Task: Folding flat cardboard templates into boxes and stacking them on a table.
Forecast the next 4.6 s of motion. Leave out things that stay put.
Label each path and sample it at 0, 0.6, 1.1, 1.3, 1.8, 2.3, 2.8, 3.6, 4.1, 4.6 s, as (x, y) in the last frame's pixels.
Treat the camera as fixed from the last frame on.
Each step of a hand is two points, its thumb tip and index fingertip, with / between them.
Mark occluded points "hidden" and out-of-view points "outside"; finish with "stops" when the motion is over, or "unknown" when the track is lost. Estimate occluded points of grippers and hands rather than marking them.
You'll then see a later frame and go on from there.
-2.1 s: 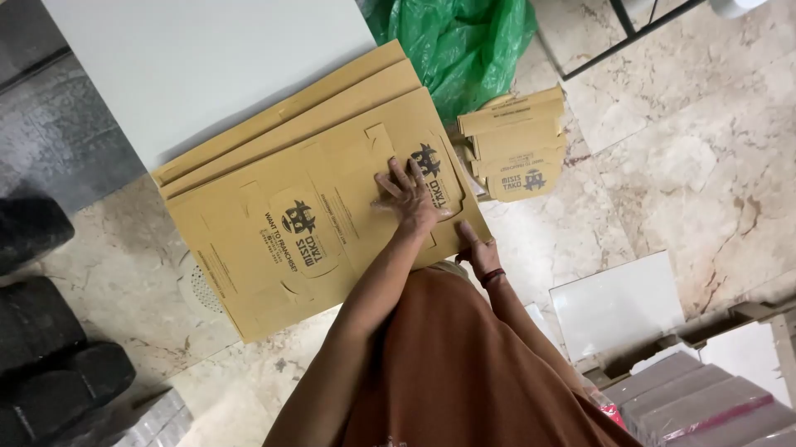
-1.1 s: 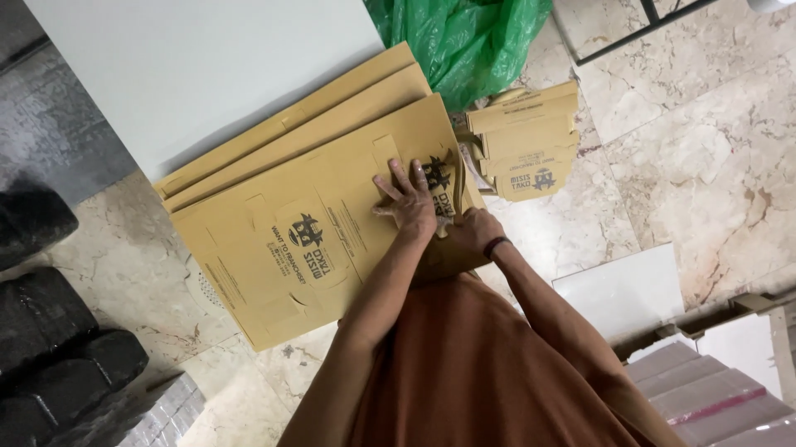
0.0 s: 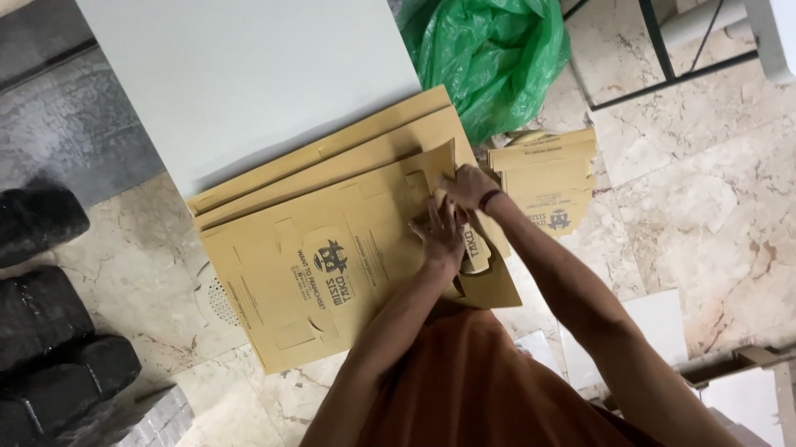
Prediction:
printed brown cardboard template sheets: (361, 252) (364, 255) (369, 246) (368, 249) (373, 266) (358, 286) (288, 296) (299, 295) (287, 309) (335, 333)
left hand: (448, 241)/(459, 213) (459, 234)/(468, 203) (378, 263)/(376, 237) (351, 286)/(346, 254) (353, 293)/(365, 259) (368, 288)/(380, 262) (212, 291)/(243, 273) (251, 298)/(251, 290) (243, 311)/(238, 301) (347, 378)/(385, 316)
right hand: (438, 180)/(451, 199) (454, 169)/(462, 191) (511, 256)/(505, 258) (534, 285)/(504, 286) (452, 309)/(446, 302) (407, 340)/(421, 323) (312, 368)/(298, 360) (291, 268)/(294, 229) (289, 283)/(294, 236) (422, 399)/(428, 335)

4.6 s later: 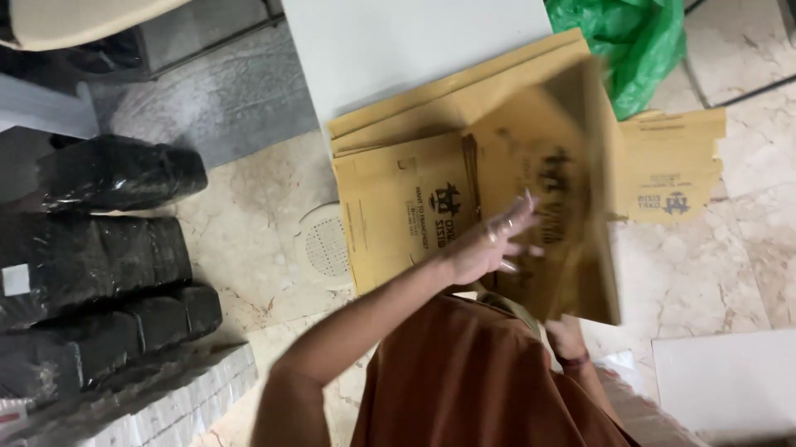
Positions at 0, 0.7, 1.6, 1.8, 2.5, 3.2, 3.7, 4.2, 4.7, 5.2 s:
printed brown cardboard template sheets: (479, 211) (499, 216) (487, 192) (465, 185) (488, 183) (497, 190) stops
left hand: (531, 193)/(535, 196) (381, 277)/(381, 276) (362, 282)/(353, 273) (362, 277)/(361, 274) (484, 234)/(484, 189) (501, 241)/(550, 196) (495, 232)/(553, 194) (500, 246)/(554, 205) (501, 231)/(552, 216) (517, 226)/(560, 194)
right hand: (561, 294)/(560, 246) (660, 293)/(602, 244) (619, 232)/(638, 219) (601, 217)/(601, 211) (503, 246)/(494, 253) (484, 275)/(491, 292) (477, 269)/(475, 265) (500, 258)/(489, 266) (514, 253)/(511, 270) (553, 231)/(545, 254)

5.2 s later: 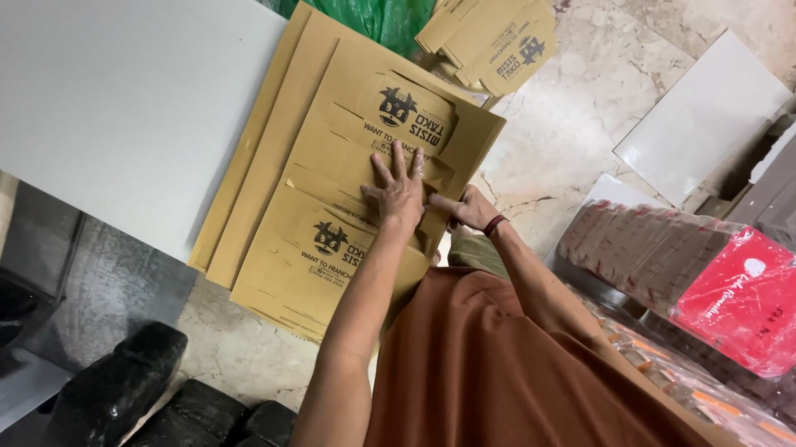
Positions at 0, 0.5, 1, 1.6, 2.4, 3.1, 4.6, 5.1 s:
printed brown cardboard template sheets: (363, 196) (367, 194) (369, 193) (356, 211) (360, 196) (363, 196) (353, 210) (352, 210)
left hand: (409, 207)/(418, 151) (460, 174)/(409, 127) (453, 174)/(414, 125) (443, 176)/(418, 124) (428, 165)/(420, 121) (406, 163)/(407, 136) (340, 360)/(337, 350) (372, 331)/(351, 284)
right hand: (432, 199)/(443, 220) (442, 189)/(446, 185) (436, 178)/(444, 194) (447, 177)/(456, 183) (446, 175)/(452, 185) (448, 184)/(454, 188) (366, 351)/(381, 349) (377, 330)/(388, 329)

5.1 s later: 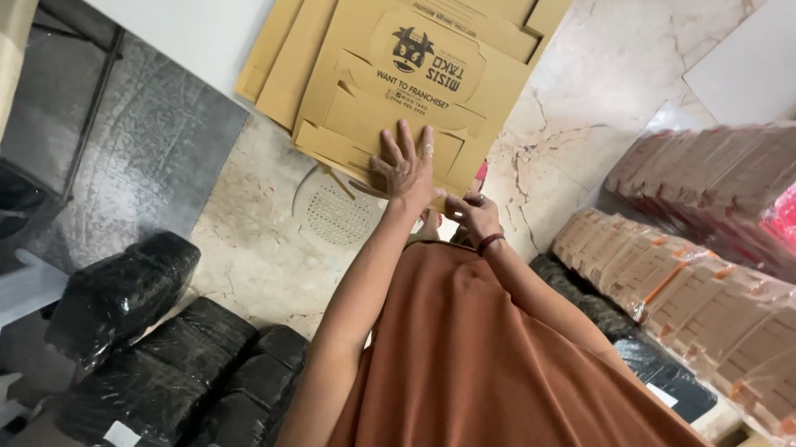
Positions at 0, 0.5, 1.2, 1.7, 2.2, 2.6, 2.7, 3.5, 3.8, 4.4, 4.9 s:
printed brown cardboard template sheets: (442, 31) (448, 23) (450, 19) (442, 28) (447, 17) (446, 15) (451, 16) (441, 17) (443, 13) (447, 6) (444, 12)
left hand: (442, 193)/(426, 130) (437, 190)/(428, 124) (420, 189)/(432, 123) (429, 193)/(437, 125) (433, 201)/(437, 127) (428, 196)/(436, 129) (432, 197)/(440, 126) (441, 180)/(444, 106) (437, 179)/(444, 107) (430, 133)/(438, 101) (471, 125)/(437, 63)
right hand: (445, 196)/(455, 200) (443, 199)/(455, 196) (433, 203)/(442, 204) (440, 208)/(441, 212) (447, 198)/(450, 203) (442, 203)/(455, 209) (436, 198)/(453, 210) (460, 169)/(474, 177) (443, 163)/(444, 163) (479, 128)/(471, 135) (473, 137)/(480, 156)

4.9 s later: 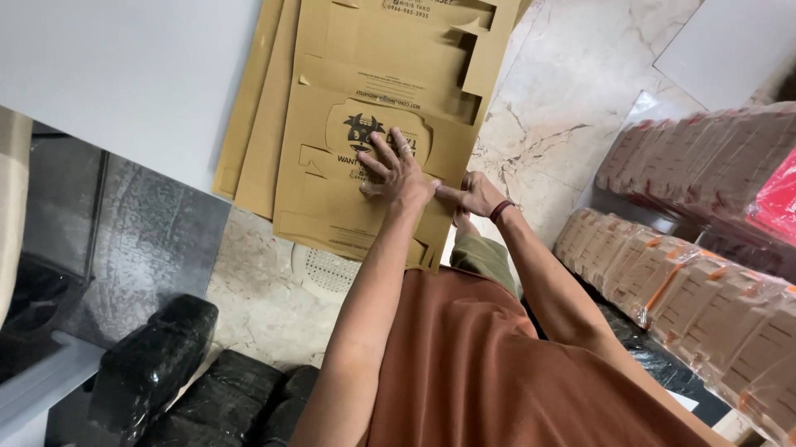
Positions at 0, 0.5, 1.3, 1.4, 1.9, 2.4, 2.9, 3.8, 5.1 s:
left hand: (435, 182)/(392, 132) (441, 173)/(393, 132) (411, 187)/(399, 133) (411, 187)/(401, 134) (414, 183)/(409, 143) (425, 266)/(418, 233) (410, 265)/(420, 250) (427, 148)/(366, 113) (423, 181)/(383, 131)
right hand: (441, 189)/(452, 204) (437, 168)/(440, 172) (436, 179)/(449, 181) (433, 180)/(449, 178) (466, 128)/(461, 128) (436, 191)/(456, 177) (436, 247)/(442, 255) (448, 127)/(444, 130) (440, 182)/(455, 172)

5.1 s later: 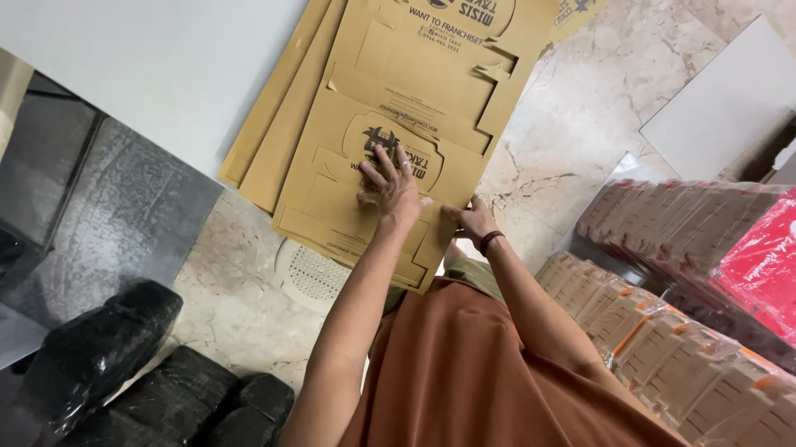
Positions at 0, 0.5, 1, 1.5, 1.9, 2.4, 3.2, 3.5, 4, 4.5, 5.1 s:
left hand: (427, 202)/(398, 149) (429, 198)/(398, 153) (431, 197)/(399, 148) (431, 200)/(413, 146) (424, 203)/(414, 162) (428, 192)/(411, 147) (445, 206)/(414, 151) (441, 205)/(412, 152) (443, 198)/(414, 151) (445, 202)/(415, 150) (416, 205)/(418, 156)
right hand: (443, 206)/(457, 199) (443, 202)/(458, 200) (442, 203)/(453, 198) (443, 175)/(447, 177) (444, 191)/(451, 189) (452, 198)/(448, 208) (437, 221)/(442, 235) (435, 224)/(439, 232) (444, 200)/(450, 211) (446, 199)/(449, 212) (442, 213)/(445, 215)

